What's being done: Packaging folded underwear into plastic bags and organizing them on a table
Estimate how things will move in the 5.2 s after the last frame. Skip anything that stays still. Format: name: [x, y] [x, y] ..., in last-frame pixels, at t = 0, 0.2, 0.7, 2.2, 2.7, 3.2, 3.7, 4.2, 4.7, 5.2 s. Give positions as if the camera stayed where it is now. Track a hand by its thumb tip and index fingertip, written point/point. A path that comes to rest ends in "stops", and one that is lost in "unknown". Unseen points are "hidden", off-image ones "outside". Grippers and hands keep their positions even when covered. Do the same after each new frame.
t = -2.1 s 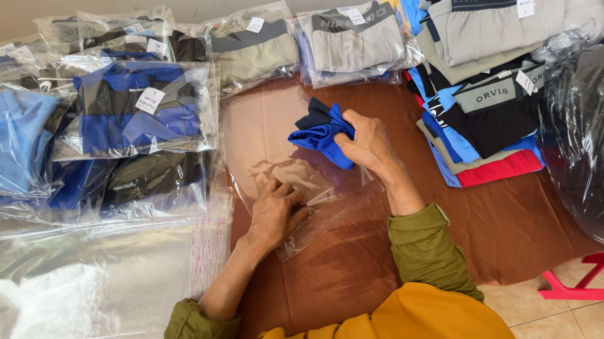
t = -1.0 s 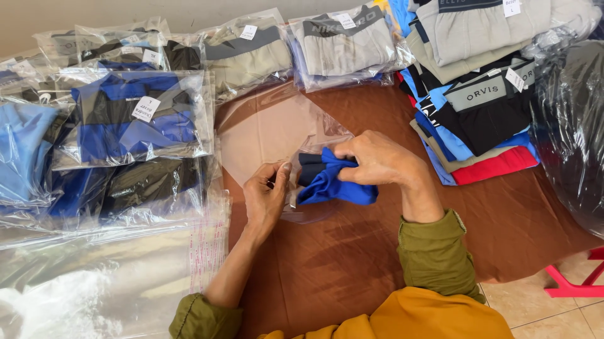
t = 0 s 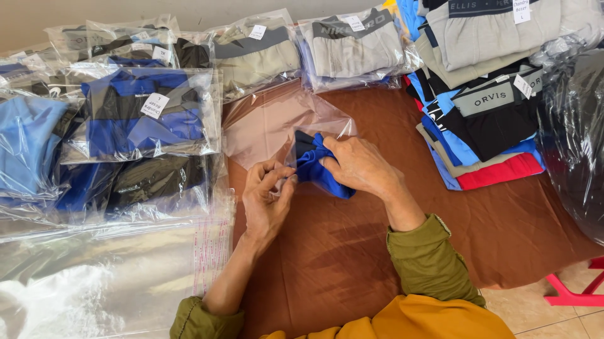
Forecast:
blue underwear with dark gray waistband: [318, 165] [313, 175] [301, 156] [303, 156] [310, 184] [315, 210] [314, 210] [305, 204] [308, 202] [306, 186]
clear plastic bag: [286, 141] [290, 141] [291, 145] [289, 151] [297, 162] [305, 174] [306, 171] [303, 167] [303, 159] [294, 154]
left hand: [294, 179]/[294, 173] [297, 179]/[301, 174] [308, 194]/[310, 195] [295, 183]/[286, 179] [259, 168]/[238, 153] [259, 177]/[243, 147] [251, 165]/[232, 148] [247, 159]/[223, 136] [256, 163]/[236, 149] [271, 166]/[257, 159]
right hand: [324, 159]/[331, 156] [316, 167]/[321, 166] [310, 148]/[308, 136] [343, 138]/[340, 141] [356, 122]/[356, 132] [360, 163]/[361, 168] [340, 129]/[340, 126] [356, 112]/[351, 103] [343, 152]/[344, 154] [351, 128]/[345, 139]

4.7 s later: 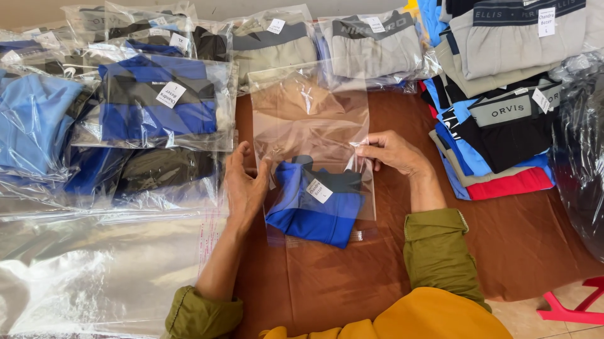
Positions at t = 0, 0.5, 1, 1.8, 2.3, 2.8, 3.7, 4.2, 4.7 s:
blue underwear with dark gray waistband: [316, 202] [316, 186] [311, 187] [316, 178] [316, 172] [315, 154] [303, 135] stops
clear plastic bag: [313, 158] [306, 153] [301, 151] [300, 147] [303, 143] [307, 132] [297, 121] stops
left hand: [266, 159]/[247, 144] [284, 164]/[269, 156] [275, 177]/[263, 161] [266, 169]/[266, 158] [271, 159]/[259, 149] [295, 181]/[295, 149] [290, 189]/[283, 146] [283, 197]/[283, 147] [284, 193]/[280, 144]
right hand: [355, 154]/[355, 156] [364, 131]/[357, 142] [351, 175]/[352, 175] [333, 205]/[333, 209] [303, 217]/[290, 163] [313, 185]/[296, 168] [289, 163]/[284, 149] [307, 160]/[287, 163] [312, 159]/[290, 140]

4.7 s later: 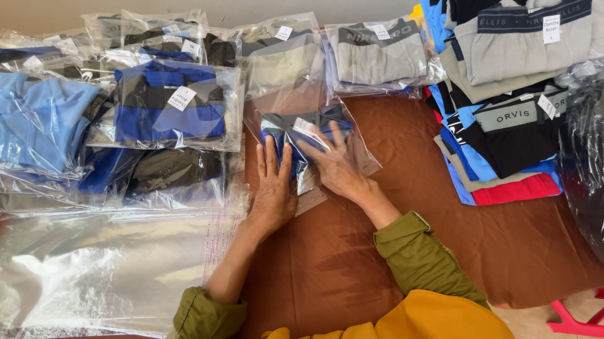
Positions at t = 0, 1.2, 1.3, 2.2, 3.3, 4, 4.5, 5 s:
blue underwear with dark gray waistband: [306, 139] [299, 135] [298, 135] [300, 136] [318, 175] [323, 192] stops
clear plastic bag: [302, 127] [301, 130] [301, 130] [298, 133] [319, 166] [325, 182] [325, 187] [320, 191]
left hand: [290, 194]/[287, 146] [289, 198]/[286, 146] [286, 198]/[283, 146] [284, 200]/[287, 145] [273, 171]/[259, 150] [267, 158]/[269, 158] [262, 159]/[267, 160] [258, 156]/[264, 156]
right hand: [318, 161]/[297, 143] [304, 175]/[293, 144] [306, 180]/[294, 151] [355, 136]/[354, 136] [369, 146]/[367, 150] [370, 140]/[369, 142] [370, 137]/[369, 139] [369, 142]/[366, 141]

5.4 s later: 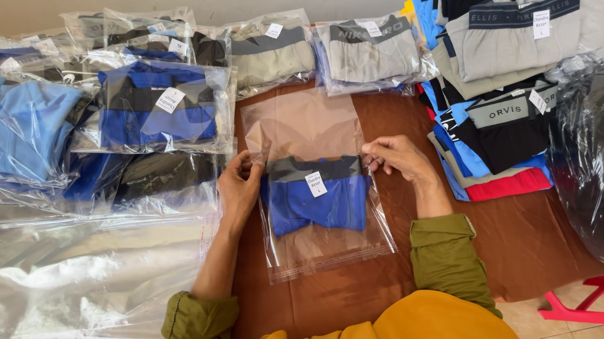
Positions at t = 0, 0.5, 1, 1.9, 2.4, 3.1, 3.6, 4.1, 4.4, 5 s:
blue underwear with dark gray waistband: [314, 194] [316, 184] [313, 168] [316, 160] [325, 137] [319, 151] [316, 177] [320, 179] [317, 178] [313, 168]
clear plastic bag: [314, 184] [314, 176] [314, 168] [321, 161] [332, 156] [326, 172] [320, 186] [320, 190] [318, 189] [318, 181]
left hand: [259, 164]/[250, 154] [280, 176]/[251, 159] [285, 184]/[250, 160] [280, 197]/[277, 179] [276, 185]/[271, 155] [280, 193]/[275, 158] [275, 187]/[263, 216] [264, 170]/[265, 168] [283, 169]/[260, 149] [290, 175]/[256, 144]
right hand: [365, 149]/[363, 152] [368, 169]/[369, 171] [363, 158]/[365, 159] [372, 156]/[370, 154] [401, 125]/[399, 132] [402, 153]/[400, 156] [368, 137]/[370, 150] [367, 154]/[368, 155] [362, 168]/[356, 154] [364, 160]/[371, 166]

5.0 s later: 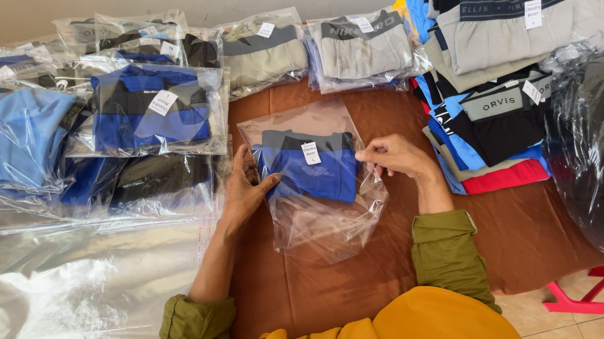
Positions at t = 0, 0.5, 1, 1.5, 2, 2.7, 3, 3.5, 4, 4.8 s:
blue underwear with dark gray waistband: [308, 166] [305, 152] [303, 150] [302, 147] [302, 135] [307, 140] [311, 148] [309, 156] [302, 164] [305, 158]
clear plastic bag: [313, 179] [310, 164] [308, 158] [308, 160] [309, 169] [319, 169] [315, 177] [313, 187] [309, 211] [317, 209]
left hand: [285, 173]/[250, 144] [280, 173]/[244, 144] [290, 189]/[254, 153] [281, 182]/[266, 193] [266, 163]/[273, 170] [276, 168]/[285, 179] [233, 150]/[257, 182] [250, 166]/[265, 169] [261, 175]/[263, 170] [280, 186]/[268, 153]
right hand: [358, 156]/[366, 163] [359, 144]/[364, 148] [349, 164]/[353, 154] [355, 161]/[359, 159] [370, 138]/[363, 130] [388, 143]/[378, 127] [392, 152]/[372, 143] [411, 156]/[368, 176] [378, 131]/[366, 165] [350, 147]/[353, 149]

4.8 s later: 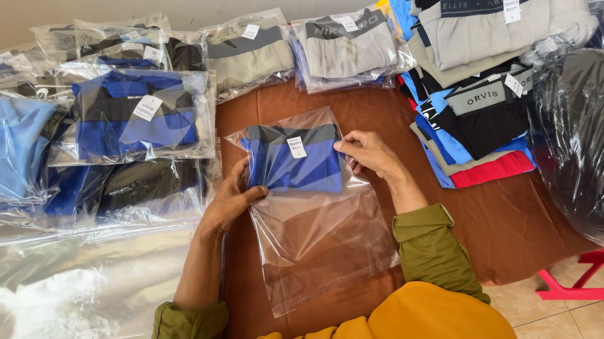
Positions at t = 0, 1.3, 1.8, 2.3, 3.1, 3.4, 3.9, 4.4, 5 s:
blue underwear with dark gray waistband: [293, 159] [301, 187] [295, 178] [291, 172] [292, 166] [303, 172] stops
clear plastic bag: [308, 209] [316, 224] [315, 209] [315, 204] [314, 206] [318, 214] [317, 217] stops
left hand: [269, 187]/[256, 155] [263, 174]/[245, 148] [258, 172]/[236, 144] [257, 166]/[215, 146] [259, 167]/[237, 144] [271, 173]/[251, 146] [291, 187]/[265, 154] stops
right hand: [338, 146]/[341, 148] [332, 138]/[333, 128] [322, 151]/[321, 133] [345, 162]/[346, 160] [350, 147]/[349, 151] [362, 165]/[363, 169] [351, 141]/[350, 142] [318, 157]/[321, 127] [318, 158]/[321, 129]

